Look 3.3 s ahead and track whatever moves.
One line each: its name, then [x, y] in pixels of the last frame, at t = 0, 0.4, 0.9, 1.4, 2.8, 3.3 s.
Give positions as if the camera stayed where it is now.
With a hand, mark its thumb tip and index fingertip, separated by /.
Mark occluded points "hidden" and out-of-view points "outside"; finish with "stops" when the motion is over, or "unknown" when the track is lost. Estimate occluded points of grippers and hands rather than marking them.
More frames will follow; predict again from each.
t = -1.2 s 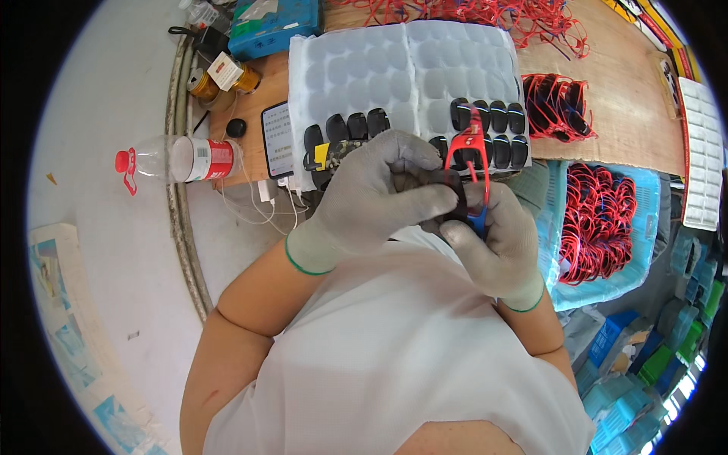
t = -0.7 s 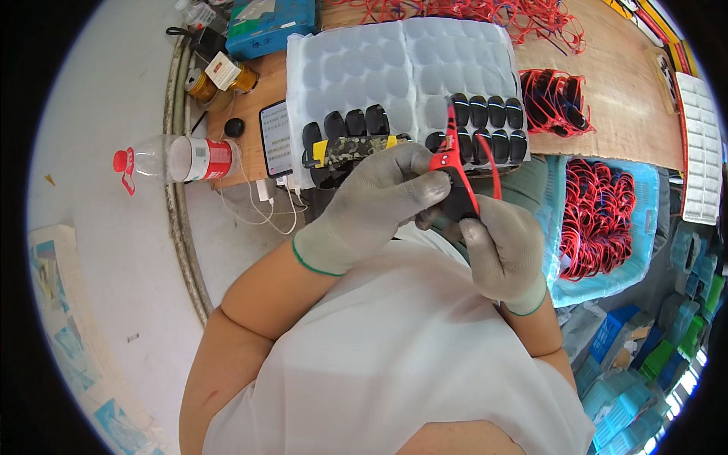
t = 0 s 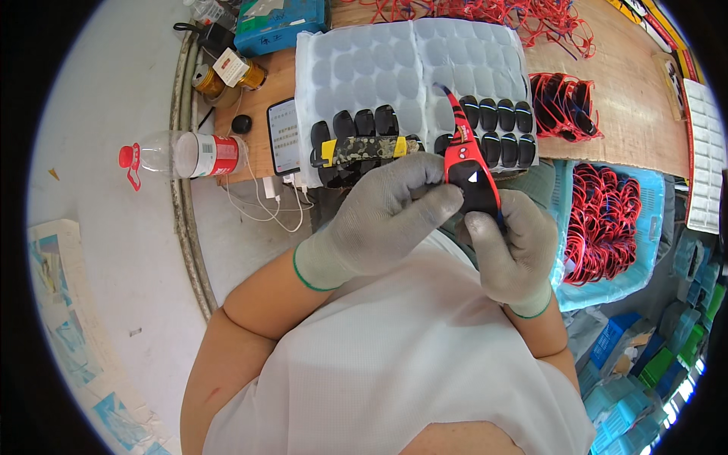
red sunglasses frame: [469, 165] [507, 209] [482, 207] [539, 112] [466, 187] [474, 121]
dark sunglass lens: [472, 188] [501, 238] [492, 230] [544, 133] [463, 210] [477, 144]
left hand: [461, 194]/[464, 191] [470, 257]/[472, 244] [461, 233]/[477, 208] [533, 126]/[540, 117] [432, 235]/[442, 197] [490, 178]/[503, 139]
right hand: [470, 218]/[473, 212] [473, 259]/[487, 251] [482, 254]/[497, 244] [559, 137]/[545, 162] [460, 216]/[452, 228] [486, 257]/[497, 107]

